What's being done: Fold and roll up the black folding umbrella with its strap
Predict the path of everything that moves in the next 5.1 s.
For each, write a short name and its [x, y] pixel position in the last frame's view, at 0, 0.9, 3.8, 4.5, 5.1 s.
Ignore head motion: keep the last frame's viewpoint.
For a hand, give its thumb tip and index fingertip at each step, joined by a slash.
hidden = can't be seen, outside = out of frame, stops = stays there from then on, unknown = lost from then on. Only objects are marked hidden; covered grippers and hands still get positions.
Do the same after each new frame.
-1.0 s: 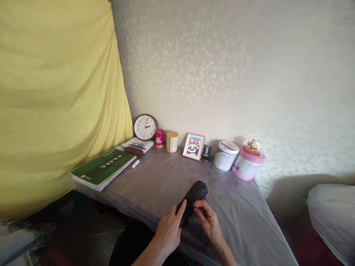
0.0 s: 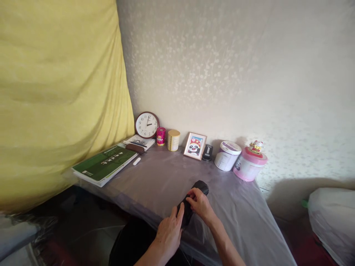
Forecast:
black folding umbrella: [191, 202] [192, 204] [201, 205] [208, 212] [206, 216]
left hand: [176, 229]/[183, 204] [168, 233]/[181, 205] [189, 231]/[189, 205] [187, 239]/[189, 205] [187, 231]/[194, 214]
right hand: [188, 198]/[188, 196] [211, 200]/[208, 198] [234, 235]/[231, 238] [216, 193]/[209, 187] [196, 185]/[194, 188]

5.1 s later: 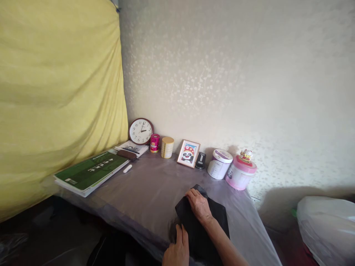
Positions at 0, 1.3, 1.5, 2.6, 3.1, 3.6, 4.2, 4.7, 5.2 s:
black folding umbrella: [197, 228] [197, 224] [197, 227] [197, 227] [195, 225] [198, 221] [195, 222] [192, 220] [197, 222]
left hand: [176, 245]/[185, 225] [178, 244]/[187, 220] [179, 262]/[186, 220] [176, 265]/[185, 220] [176, 262]/[181, 224] [181, 247]/[190, 221] [176, 241]/[188, 219] [177, 246]/[186, 219] [178, 261]/[184, 220]
right hand: [188, 194]/[186, 197] [196, 188]/[193, 191] [191, 199]/[186, 199] [202, 200]/[200, 201] [187, 199]/[189, 197] [186, 208]/[180, 209] [195, 189]/[190, 188] [191, 201]/[186, 198] [223, 214]/[221, 216]

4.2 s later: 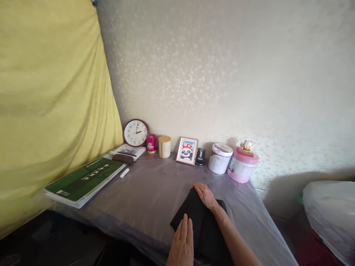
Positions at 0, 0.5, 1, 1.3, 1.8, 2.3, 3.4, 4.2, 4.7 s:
left hand: [181, 244]/[191, 219] [182, 249]/[190, 219] [184, 265]/[188, 220] [183, 264]/[188, 220] [183, 265]/[187, 221] [184, 257]/[183, 226] [181, 240]/[193, 218] [180, 255]/[188, 216] [183, 258]/[189, 217]
right hand: [196, 186]/[192, 186] [193, 199]/[188, 197] [228, 210]/[226, 212] [222, 213]/[220, 214] [201, 192]/[199, 194] [190, 194]/[191, 191] [192, 187]/[188, 188] [224, 206]/[221, 213] [219, 203]/[219, 211]

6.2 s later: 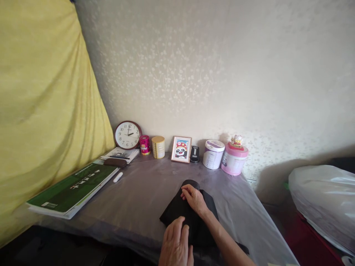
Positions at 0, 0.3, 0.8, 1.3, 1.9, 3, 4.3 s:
black folding umbrella: [189, 213] [190, 213] [191, 213] [191, 212] [192, 213] [188, 212] [183, 207]
left hand: [184, 246]/[187, 225] [180, 243]/[187, 215] [178, 246]/[185, 214] [178, 254]/[183, 212] [176, 250]/[180, 213] [178, 252]/[180, 216] [173, 233]/[183, 215]
right hand: [183, 189]/[181, 190] [182, 201]/[177, 201] [188, 181]/[183, 181] [205, 195]/[201, 192] [214, 195]/[213, 203] [190, 180]/[189, 184] [179, 198]/[174, 200]

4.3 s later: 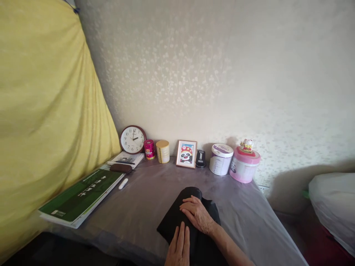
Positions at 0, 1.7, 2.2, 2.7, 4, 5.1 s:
black folding umbrella: [189, 219] [200, 228] [200, 227] [202, 226] [198, 235] [197, 228]
left hand: [178, 247]/[188, 229] [176, 254]/[171, 223] [183, 252]/[180, 232] [181, 262]/[179, 230] outside/[179, 237] outside/[187, 228]

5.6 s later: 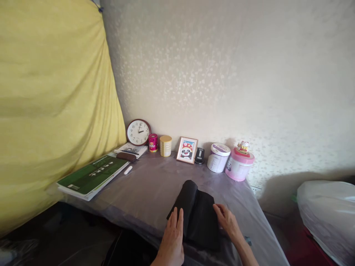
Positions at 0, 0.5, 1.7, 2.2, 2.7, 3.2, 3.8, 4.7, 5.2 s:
black folding umbrella: [195, 214] [194, 212] [188, 213] [190, 213] [190, 212] [194, 213] [193, 211] [188, 214] [189, 214]
left hand: [175, 247]/[182, 211] [175, 248]/[181, 211] [180, 241]/[183, 220] [177, 245]/[184, 213] [176, 243]/[182, 211] [175, 242]/[183, 210] [174, 242]/[180, 210] [173, 242]/[177, 216] [176, 238]/[182, 214]
right hand: [215, 206]/[213, 208] [206, 201]/[206, 201] [175, 194]/[175, 194] [179, 199]/[174, 200] [185, 180]/[182, 182] [212, 201]/[209, 203] [206, 198]/[207, 207] [184, 186]/[185, 183] [180, 190]/[178, 194]

